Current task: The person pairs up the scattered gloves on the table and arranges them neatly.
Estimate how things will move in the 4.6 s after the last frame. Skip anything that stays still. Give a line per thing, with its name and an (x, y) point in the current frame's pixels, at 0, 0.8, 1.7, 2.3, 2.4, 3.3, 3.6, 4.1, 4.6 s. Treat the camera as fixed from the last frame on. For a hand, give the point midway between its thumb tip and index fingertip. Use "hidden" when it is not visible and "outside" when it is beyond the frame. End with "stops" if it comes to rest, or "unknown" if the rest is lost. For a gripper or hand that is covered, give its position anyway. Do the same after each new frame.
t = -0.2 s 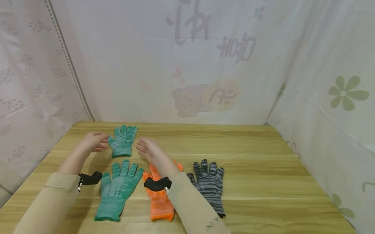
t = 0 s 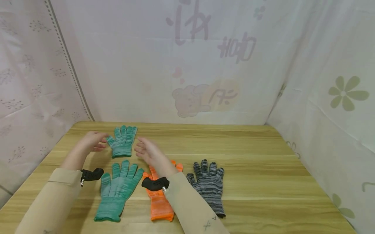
left hand: (114, 134) (114, 134) (115, 138) (119, 141) (118, 141) (119, 142) (119, 142) (122, 148) (120, 152)

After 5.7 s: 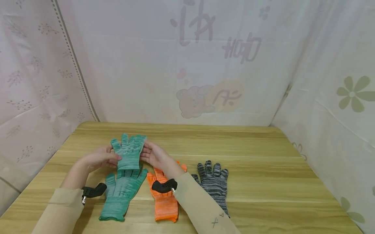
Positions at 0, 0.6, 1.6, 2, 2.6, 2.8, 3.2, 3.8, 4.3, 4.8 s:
green knit glove: (129, 153) (129, 156) (129, 164) (127, 168) (124, 173) (122, 175) (120, 179) (119, 184) (118, 186) (119, 189)
left hand: (126, 152) (128, 152) (129, 158) (128, 160) (123, 160) (122, 162) (121, 166) (118, 172) (120, 174) (119, 180)
right hand: (150, 142) (148, 146) (146, 153) (146, 157) (144, 160) (144, 160) (149, 160) (145, 161) (146, 161) (145, 171)

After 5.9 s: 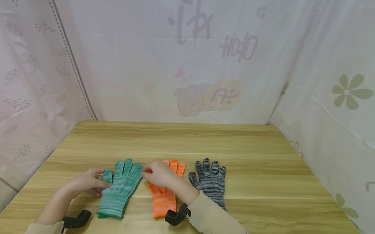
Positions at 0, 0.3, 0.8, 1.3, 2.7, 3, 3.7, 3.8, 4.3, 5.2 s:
left hand: (116, 177) (117, 176) (113, 174) (116, 172) (116, 175) (114, 175) (120, 163) (122, 162) (129, 163) (126, 162)

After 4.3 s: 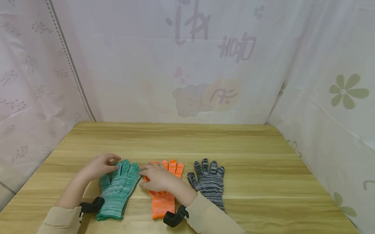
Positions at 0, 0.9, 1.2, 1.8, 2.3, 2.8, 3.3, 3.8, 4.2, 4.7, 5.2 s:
left hand: (127, 164) (124, 163) (123, 163) (125, 167) (129, 165) (132, 166) (132, 169) (132, 169) (131, 166) (130, 168) (132, 169)

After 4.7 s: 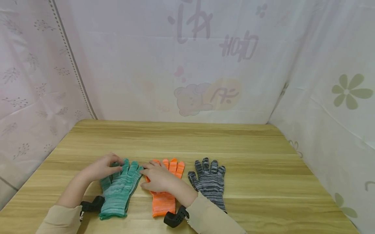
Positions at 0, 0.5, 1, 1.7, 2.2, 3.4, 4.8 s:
left hand: (131, 166) (133, 168) (133, 166) (135, 167) (134, 169) (135, 174) (136, 172)

